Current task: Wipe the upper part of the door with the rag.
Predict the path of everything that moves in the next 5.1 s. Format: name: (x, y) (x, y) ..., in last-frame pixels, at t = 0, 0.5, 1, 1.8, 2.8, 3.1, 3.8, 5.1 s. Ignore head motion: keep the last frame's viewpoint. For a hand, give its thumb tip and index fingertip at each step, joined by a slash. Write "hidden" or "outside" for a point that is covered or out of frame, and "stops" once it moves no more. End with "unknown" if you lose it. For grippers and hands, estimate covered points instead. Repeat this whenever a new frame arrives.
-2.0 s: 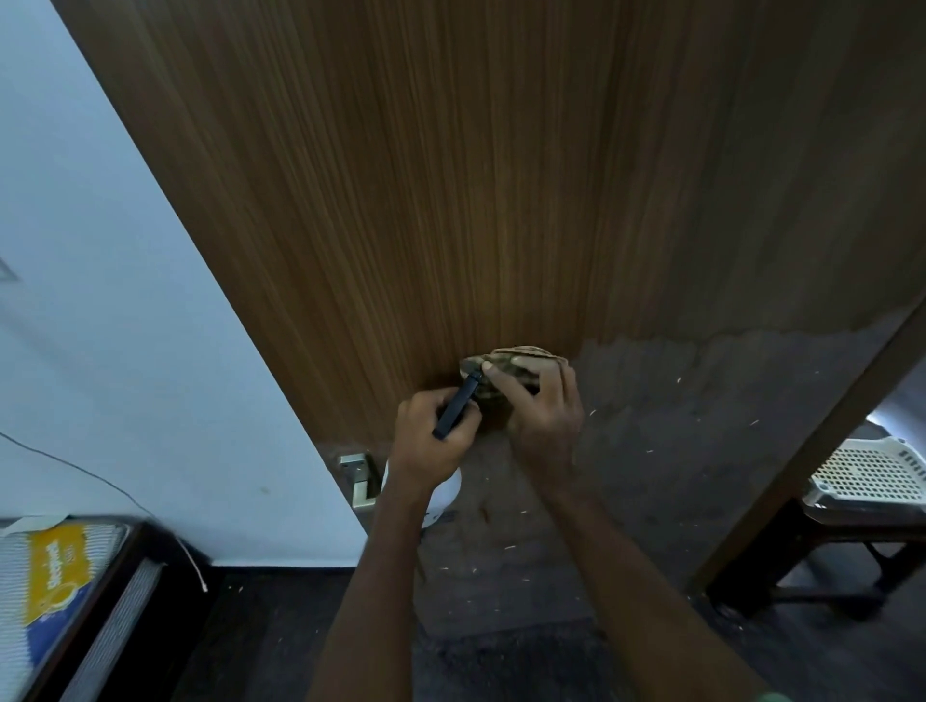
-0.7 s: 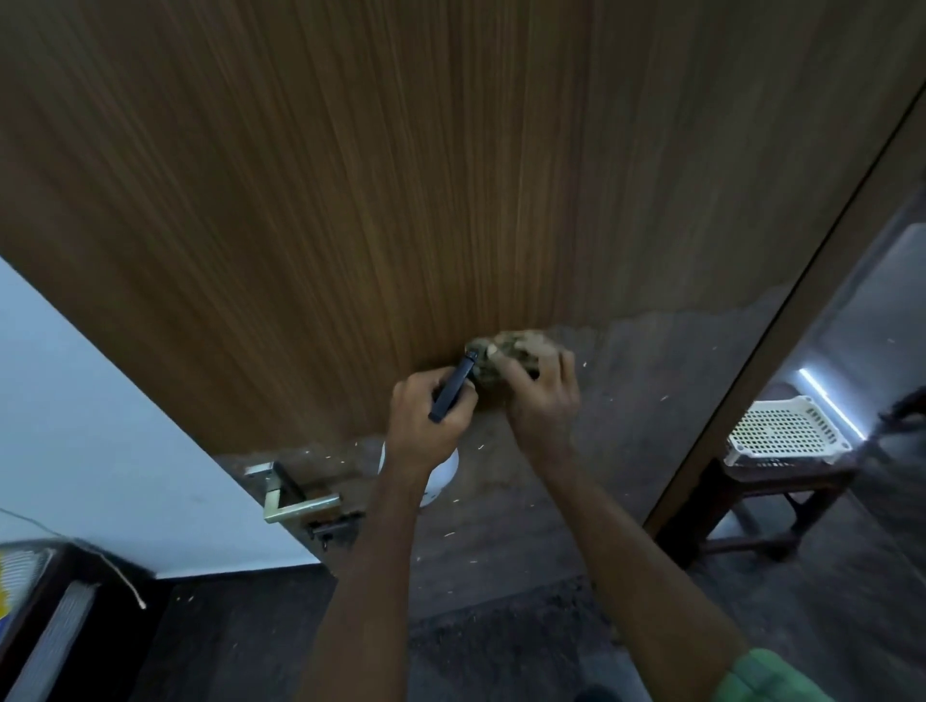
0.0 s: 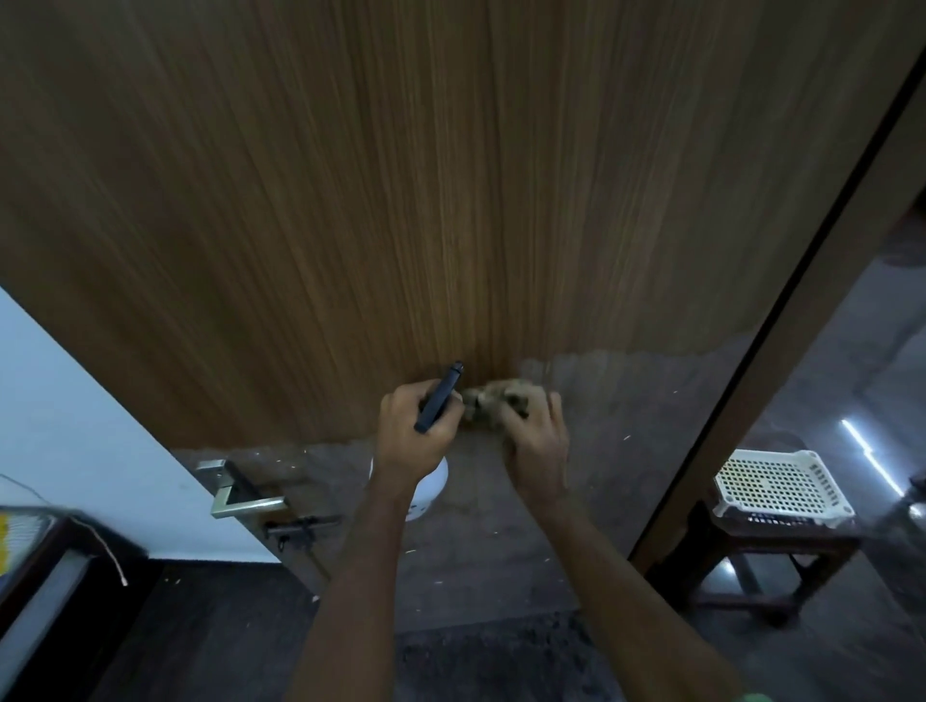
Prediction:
checkered brown rag: (496, 402) (528, 391) (596, 350) (668, 359) (724, 379) (770, 296) (677, 422) (601, 442)
white spray bottle with black trigger: (422, 457) (458, 455) (521, 450) (584, 442) (668, 415) (668, 414) (604, 491) (541, 514)
left hand: (450, 394)/(438, 424) (485, 393)/(474, 420) (547, 389)/(534, 416) (616, 384)/(601, 409) (716, 360)/(693, 383) (713, 357)/(691, 381) (659, 469)/(644, 484) (569, 473)/(560, 493)
right hand: (515, 406)/(491, 393) (549, 386)/(530, 377) (607, 353)/(587, 343) (682, 360)/(662, 353) (716, 388)/(717, 371) (786, 320)/(782, 293) (700, 435)/(683, 416) (628, 439)/(606, 434)

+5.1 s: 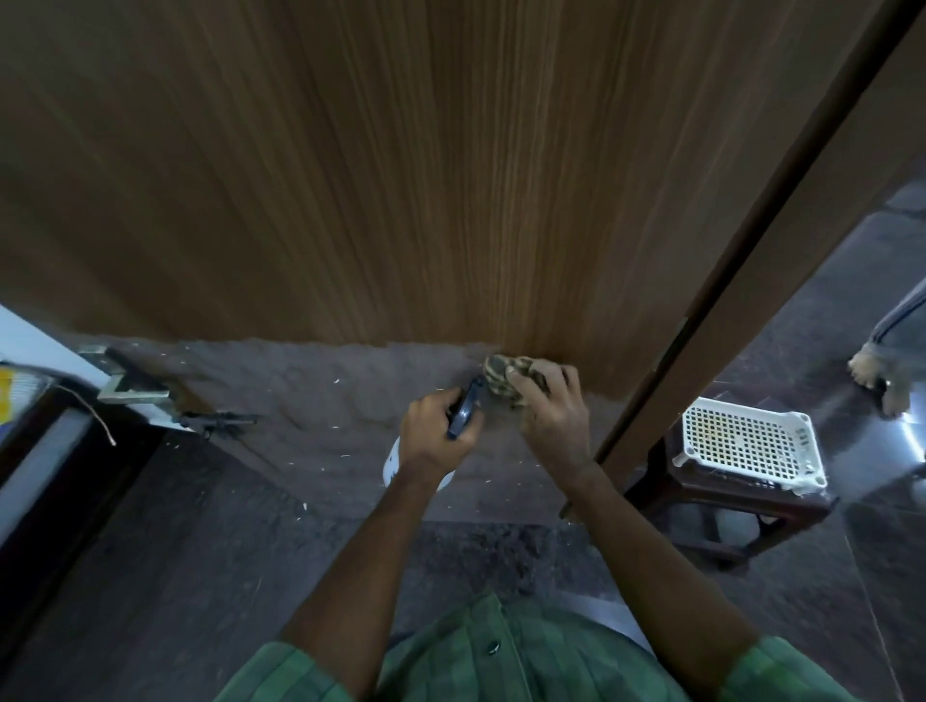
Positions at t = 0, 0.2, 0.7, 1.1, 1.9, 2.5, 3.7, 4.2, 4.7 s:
checkered brown rag: (512, 378) (488, 346) (426, 359) (384, 358) (466, 375) (542, 388) (357, 377) (319, 405) (325, 380)
white spray bottle with black trigger: (428, 446) (402, 458) (372, 452) (335, 455) (392, 439) (430, 438) (317, 468) (243, 469) (218, 469)
left hand: (471, 407)/(455, 426) (442, 415)/(424, 440) (398, 407)/(381, 435) (358, 406)/(340, 435) (425, 394)/(406, 415) (470, 395)/(451, 416) (343, 422)/(328, 443) (277, 421)/(258, 445) (251, 415)/(235, 440)
right hand: (543, 379)/(521, 370) (530, 356)/(503, 340) (459, 360)/(433, 349) (409, 357)/(389, 354) (494, 374)/(467, 372) (572, 392)/(553, 391) (395, 378)/(367, 366) (339, 404)/(323, 402) (345, 379)/(328, 373)

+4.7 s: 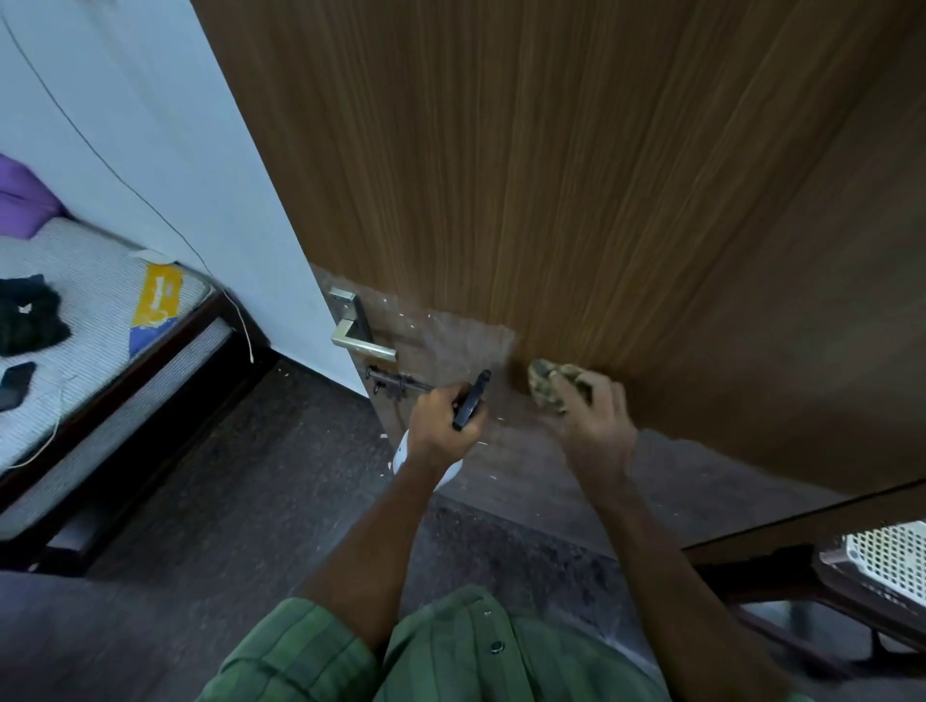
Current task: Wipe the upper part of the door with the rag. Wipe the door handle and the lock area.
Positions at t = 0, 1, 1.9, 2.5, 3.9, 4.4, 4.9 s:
checkered brown rag: (554, 385) (457, 368) (414, 317) (402, 330) (347, 334) (335, 321) (329, 297)
white spray bottle with black trigger: (438, 441) (394, 418) (327, 409) (295, 434) (260, 392) (255, 374) (255, 358)
left hand: (475, 398)/(459, 419) (429, 382)/(413, 402) (373, 367)/(363, 384) (348, 398)/(335, 410) (311, 362)/(287, 382) (307, 340)/(277, 361) (292, 322)/(279, 346)
right hand: (575, 390)/(560, 379) (464, 369)/(458, 361) (449, 336)/(426, 313) (419, 362)/(420, 316) (361, 373)/(365, 326) (340, 342)/(342, 315) (332, 309)/(336, 293)

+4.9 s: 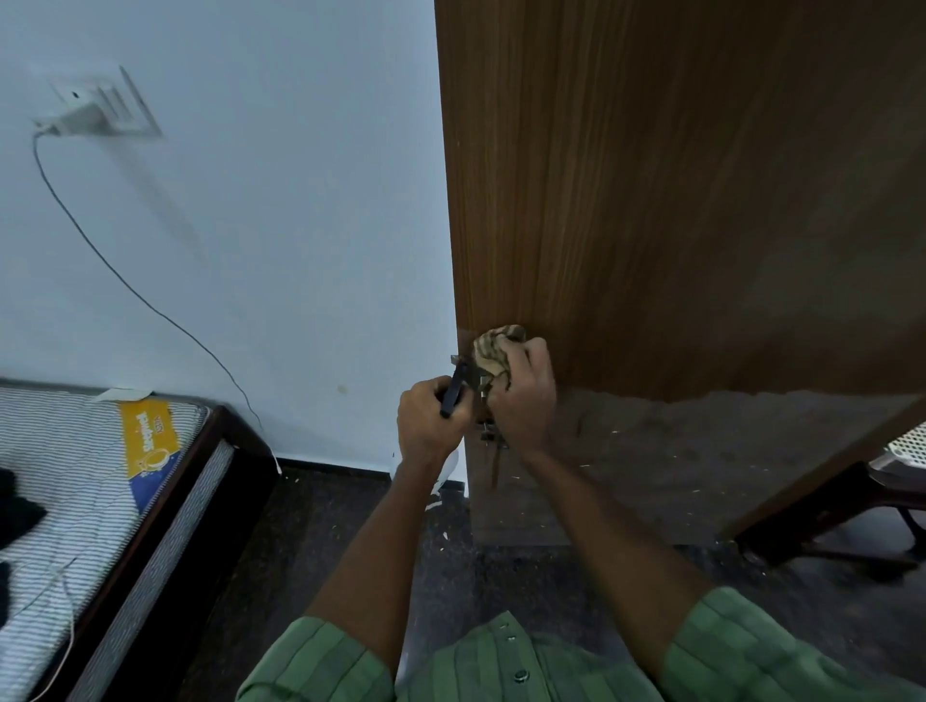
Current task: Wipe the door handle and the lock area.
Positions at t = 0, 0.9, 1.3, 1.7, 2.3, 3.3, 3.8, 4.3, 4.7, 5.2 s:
checkered brown rag: (496, 353) (472, 360) (512, 378) (506, 380) (519, 397) (461, 393) (531, 401) (539, 357) (498, 399) (541, 397)
white spray bottle with black trigger: (438, 434) (439, 427) (456, 436) (470, 471) (479, 475) (439, 469) (446, 463) (463, 456) (464, 477) (471, 466)
left hand: (465, 387)/(460, 414) (465, 383)/(464, 401) (486, 400)/(484, 411) (492, 427)/(488, 444) (499, 427)/(499, 455) (464, 434)/(460, 446) (477, 433)/(471, 439) (499, 421)/(496, 435) (493, 442)/(486, 456) (508, 435)/(500, 441)
right hand: (505, 363)/(501, 347) (479, 367)/(474, 358) (517, 397)/(508, 377) (523, 401)/(514, 372) (541, 407)/(528, 388) (473, 406)/(468, 403) (546, 411)/(539, 393) (561, 365)/(538, 353) (515, 400)/(491, 390) (555, 396)/(538, 393)

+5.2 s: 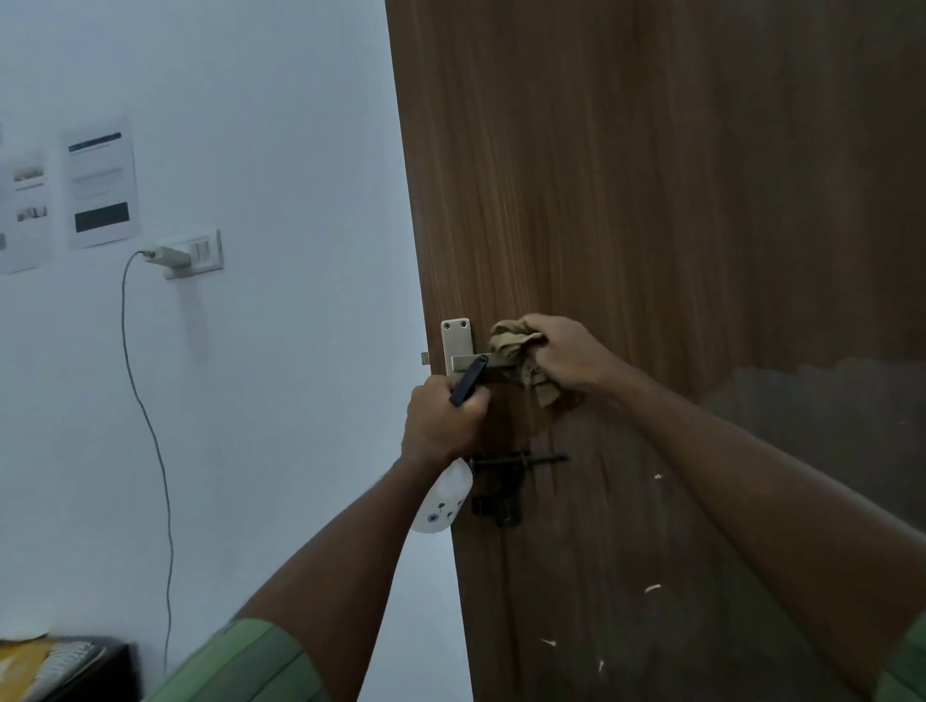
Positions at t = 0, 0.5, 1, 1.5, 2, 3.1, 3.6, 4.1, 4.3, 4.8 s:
checkered brown rag: (521, 356) (484, 422) (508, 435) (588, 410) (604, 392) (500, 549) (512, 534) (538, 460) (531, 431) (526, 475)
white spray bottle with black trigger: (446, 463) (414, 486) (439, 502) (506, 506) (536, 557) (438, 604) (445, 586) (436, 556) (449, 546) (458, 520)
black sliding door bolt with hasp: (511, 468) (511, 468) (511, 468) (511, 468) (511, 468) (511, 468) (510, 468) (498, 458) (499, 455) (500, 441)
left hand: (485, 384)/(480, 414) (449, 407)/(448, 438) (483, 426)/(479, 452) (548, 429)/(543, 453) (570, 478)/(567, 506) (474, 534)/(470, 563) (477, 511)/(474, 540) (464, 475)/(468, 505) (480, 471)/(482, 498) (490, 441)/(491, 469)
right hand: (536, 351)/(514, 346) (483, 448)/(451, 442) (525, 450)/(500, 439) (616, 411)/(597, 396) (639, 398)/(619, 375) (523, 557)/(505, 537) (537, 533)/(512, 510) (541, 458)/(517, 431) (531, 430)/(523, 405) (539, 475)/(514, 439)

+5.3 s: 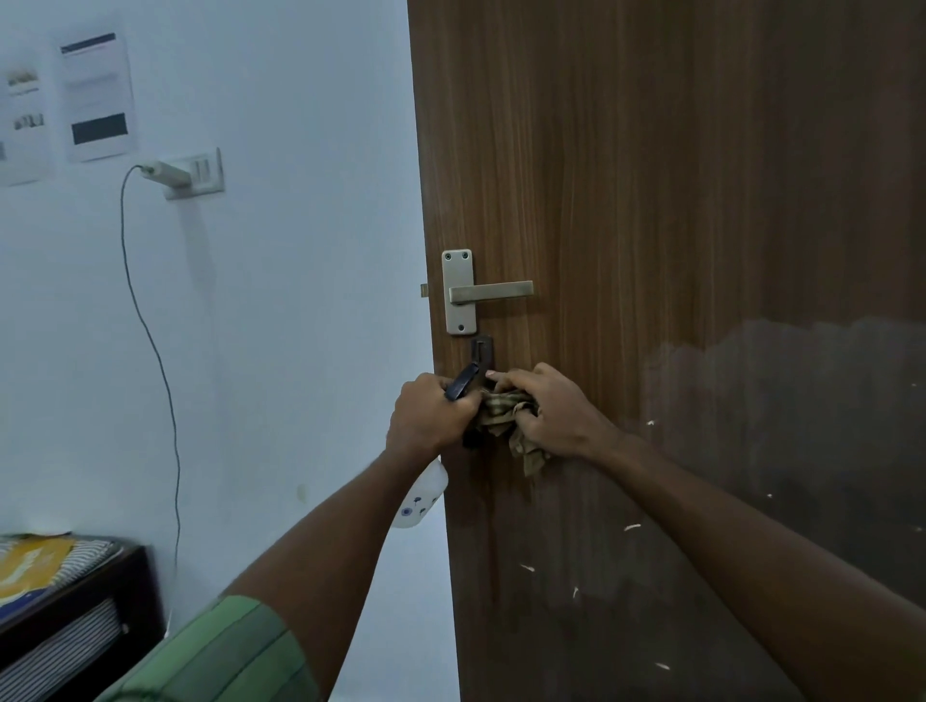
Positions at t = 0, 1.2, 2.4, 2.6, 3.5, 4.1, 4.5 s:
checkered brown rag: (511, 423) (492, 459) (539, 442) (564, 416) (639, 413) (692, 373) (713, 378)
white spray bottle with black trigger: (427, 460) (372, 496) (439, 474) (445, 489) (605, 519) (637, 481) (682, 478)
black sliding door bolt with hasp: (482, 369) (491, 401) stops
left hand: (476, 389)/(469, 411) (413, 429)/(409, 458) (482, 405)/(479, 433) (508, 416)/(505, 439) (654, 437)/(632, 470) (666, 407)/(668, 432) (716, 404)/(709, 432)
right hand: (523, 413)/(494, 394) (457, 486)/(456, 484) (559, 467)/(538, 432) (583, 428)/(564, 401) (655, 434)/(629, 410) (711, 378)/(694, 357) (729, 382)/(713, 370)

